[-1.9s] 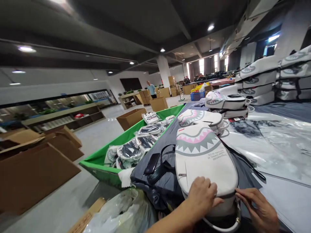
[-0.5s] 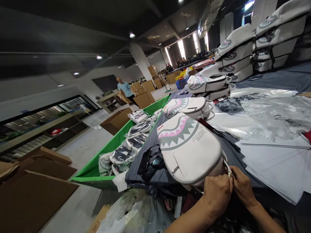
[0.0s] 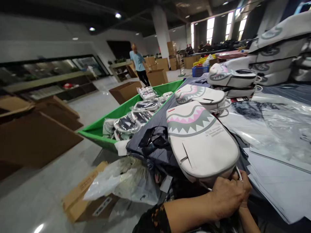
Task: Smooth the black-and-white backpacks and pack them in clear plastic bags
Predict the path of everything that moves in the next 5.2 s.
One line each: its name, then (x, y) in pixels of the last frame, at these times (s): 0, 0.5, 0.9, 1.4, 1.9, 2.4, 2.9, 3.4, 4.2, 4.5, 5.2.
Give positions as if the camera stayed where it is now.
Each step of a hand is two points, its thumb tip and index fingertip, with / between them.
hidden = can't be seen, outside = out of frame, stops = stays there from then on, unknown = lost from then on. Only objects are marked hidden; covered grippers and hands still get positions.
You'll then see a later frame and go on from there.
black-and-white shark-mouth backpack: (202, 144) (202, 140) (201, 139) (200, 140) (197, 143) (188, 141) stops
thin white wrapping sheet: hidden hidden hidden hidden hidden hidden (275, 181) (241, 199) (185, 179) (191, 177) (195, 175)
left hand: (240, 188)/(237, 182) (247, 177)/(241, 175) (244, 178)/(237, 176) (233, 192)/(228, 190) (227, 194)/(223, 197) (197, 185)/(187, 187) (204, 201)/(211, 194) (243, 182)/(244, 187) (171, 168)/(169, 167) (189, 181)/(189, 179) (186, 179)/(191, 178)
right hand: (235, 173)/(236, 174) (234, 172)/(237, 175) (238, 178)/(236, 170) (215, 191)/(216, 198) (233, 181)/(229, 186) (246, 184)/(244, 186) (265, 162)/(274, 170) (240, 211)/(240, 202) (201, 173)/(196, 171) (202, 173)/(198, 171) (210, 164)/(217, 165)

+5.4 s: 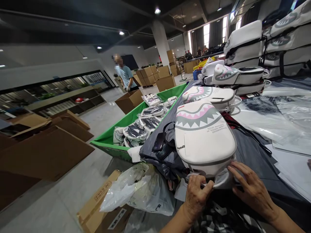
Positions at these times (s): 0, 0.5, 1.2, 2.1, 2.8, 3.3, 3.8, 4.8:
thin white wrapping sheet: (219, 179) (214, 177) (214, 163) (219, 177) (221, 179) (221, 181) (222, 188) (230, 179)
left hand: (210, 184)/(211, 182) (210, 186)/(207, 183) (196, 163)/(199, 167) (207, 180)/(205, 173) (211, 183)/(209, 184) (213, 189)/(207, 182) (213, 194)/(212, 195) (227, 195)/(220, 191)
right hand: (236, 177)/(230, 171) (230, 172)/(227, 175) (230, 160)/(229, 163) (233, 174)/(226, 170) (237, 175)/(232, 181) (233, 174)/(235, 180) (236, 185)/(236, 189) (235, 168)/(239, 175)

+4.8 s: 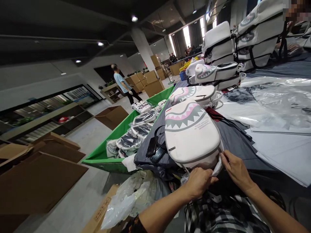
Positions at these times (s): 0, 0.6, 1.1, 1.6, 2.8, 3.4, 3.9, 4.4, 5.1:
black-and-white shark-mouth backpack: (192, 136) (188, 137) (192, 137) (192, 135) (195, 137) (197, 136) (197, 137) (214, 130) (209, 136)
thin white wrapping sheet: (217, 166) (214, 163) (222, 160) (222, 159) (225, 162) (226, 161) (175, 171) stops
left hand: (216, 181)/(210, 179) (204, 174)/(206, 176) (214, 173)/(221, 169) (216, 175)/(216, 177) (221, 176)/(222, 169) (217, 179)/(222, 169) (177, 153)/(162, 142) (214, 162)/(219, 159) (209, 191)/(208, 180)
right hand: (218, 155)/(222, 161) (238, 149)/(237, 152) outside outside (222, 176)/(218, 179) (232, 169)/(228, 167) (224, 142)/(225, 150) (181, 121)/(187, 123) (231, 198)/(225, 191)

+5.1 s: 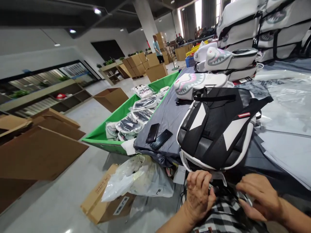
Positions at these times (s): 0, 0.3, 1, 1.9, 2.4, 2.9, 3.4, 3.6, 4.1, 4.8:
black-and-white shark-mouth backpack: (217, 129) (218, 130) (203, 127) stops
thin white wrapping sheet: hidden hidden (302, 163) (290, 168) (242, 185) (227, 182) (215, 179) (208, 169) (203, 173) (196, 173)
left hand: (210, 184)/(211, 173) (211, 176)/(213, 174) (184, 160)/(184, 163) (261, 187)/(248, 156) (231, 184)/(230, 183) (208, 170)/(206, 172) (219, 185)/(216, 175) (214, 182)/(213, 177) (199, 167)/(204, 165) (195, 165)/(196, 164)
right hand: (233, 194)/(228, 187) (219, 173)/(216, 176) outside/(308, 166) (291, 151)/(293, 156) (236, 173)/(234, 169) unknown

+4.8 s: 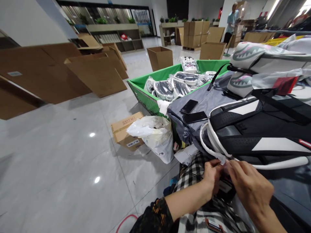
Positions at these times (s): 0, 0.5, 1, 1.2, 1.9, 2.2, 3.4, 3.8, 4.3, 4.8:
thin white wrapping sheet: (225, 170) (227, 173) (233, 173) (230, 171) (226, 168) (227, 170) hidden (243, 189) (236, 180) (233, 182)
left hand: (228, 163)/(224, 162) (225, 166)/(227, 165) (229, 165)/(223, 163) (226, 166)/(222, 165) (227, 167)/(225, 164) (232, 168)/(234, 166) unknown
right hand: (230, 164)/(231, 165) (227, 178)/(230, 165) (230, 169)/(234, 164) (229, 164)/(231, 166) (231, 167)/(230, 170) (233, 168)/(231, 171) unknown

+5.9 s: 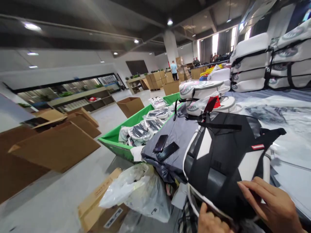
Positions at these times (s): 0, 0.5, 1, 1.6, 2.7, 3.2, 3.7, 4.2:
black-and-white shark-mouth backpack: (226, 165) (231, 153) (229, 149) (221, 141) (216, 135) (220, 141) (227, 147) (223, 145)
left hand: (228, 220)/(226, 229) (203, 118)/(204, 119) (202, 112)/(200, 111) (195, 111)/(193, 115) unknown

